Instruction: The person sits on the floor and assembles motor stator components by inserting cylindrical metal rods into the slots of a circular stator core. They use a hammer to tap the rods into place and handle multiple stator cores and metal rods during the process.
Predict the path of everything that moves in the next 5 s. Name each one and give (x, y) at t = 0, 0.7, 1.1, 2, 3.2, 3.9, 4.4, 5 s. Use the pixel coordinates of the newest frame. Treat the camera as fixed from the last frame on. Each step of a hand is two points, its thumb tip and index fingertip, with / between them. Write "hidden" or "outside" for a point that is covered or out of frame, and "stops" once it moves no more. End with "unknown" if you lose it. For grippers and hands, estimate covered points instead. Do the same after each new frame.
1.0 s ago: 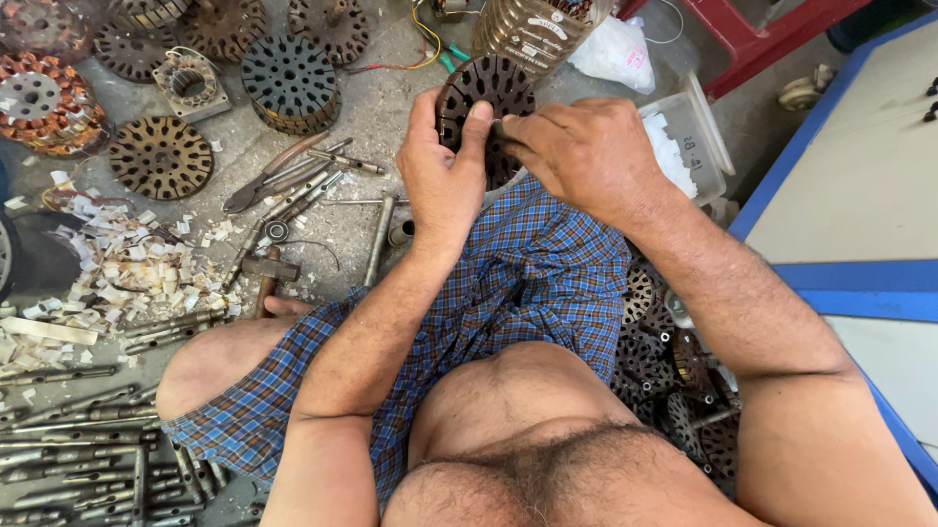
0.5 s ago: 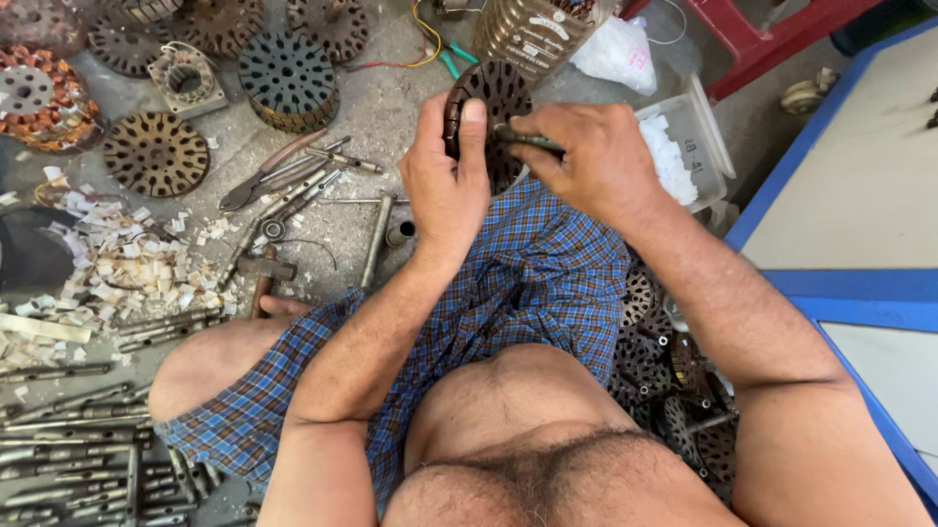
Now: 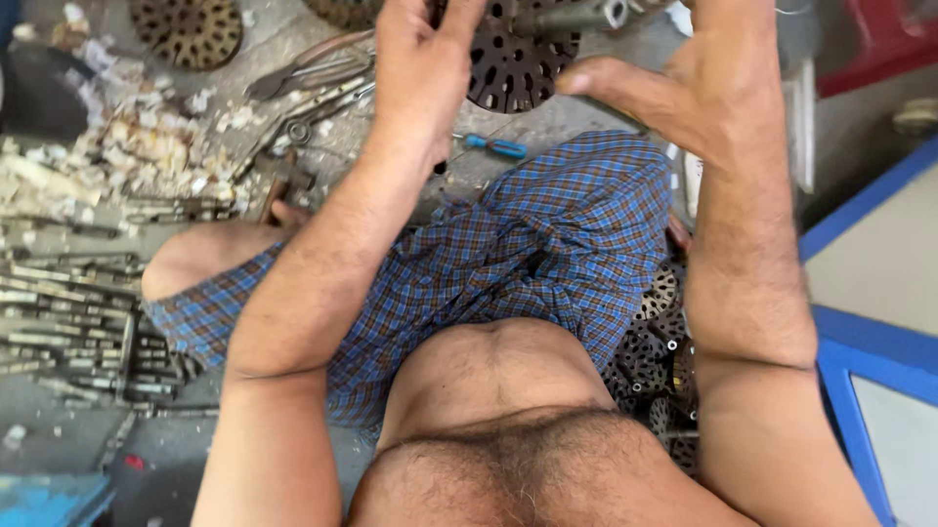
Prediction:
dark slotted stator core: (513, 51) (394, 41) outside outside outside outside outside outside
hollow steel shaft: (569, 18) (392, 11) outside outside outside hidden hidden hidden
short wide metal pipe: (466, 119) (499, 100) outside hidden hidden hidden hidden hidden
blue-headed hammer with wooden handle: hidden (621, 49) (621, 49) (621, 49) (589, 67) outside outside outside
left hand: outside (339, 11)/(350, 15) outside outside outside outside outside outside

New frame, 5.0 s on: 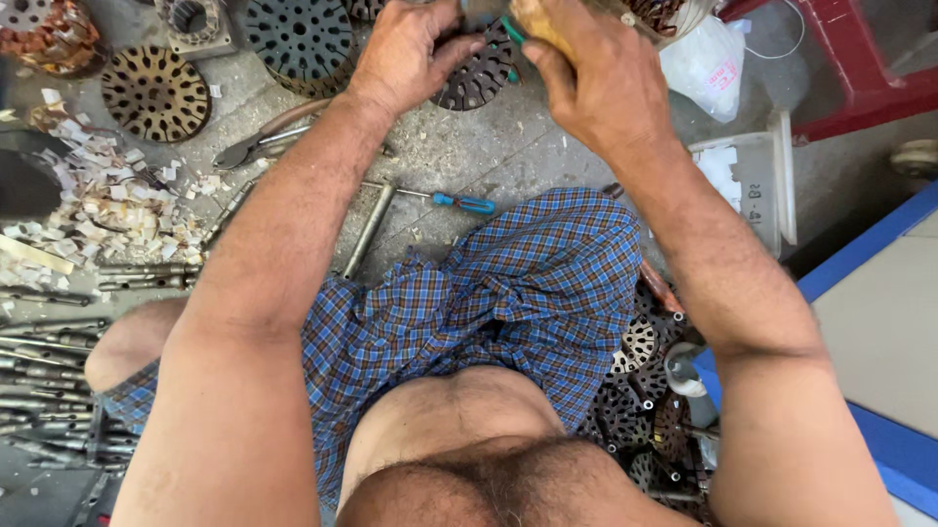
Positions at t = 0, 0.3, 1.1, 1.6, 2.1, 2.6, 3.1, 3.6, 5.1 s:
dark slotted stator core: (472, 66) (461, 65) (488, 199) (417, 288) (416, 332) (438, 376) (448, 394) (454, 391) (574, 348)
hollow steel shaft: hidden (462, 18) (415, 183) (383, 286) (384, 337) (400, 388) (410, 411) (420, 437) (544, 321)
blue-headed hammer with wooden handle: (528, 15) (571, 65) (556, 165) stops
left hand: (476, 51)/(467, 24) (473, 45)/(461, 19) (399, 173)/(408, 157) (183, 205)/(268, 281) (201, 241)/(279, 312) (223, 306)/(296, 365) (272, 320)/(330, 375) (291, 343)/(336, 405) (506, 317)/(522, 309)
right hand: (540, 41)/outside (554, 98)/(573, 43) (471, 281)/(534, 77) (379, 385)/(448, 176) (410, 416)/(451, 195) (419, 461)/(477, 238) (465, 483)/(479, 235) (496, 421)/(432, 242) (574, 441)/(628, 290)

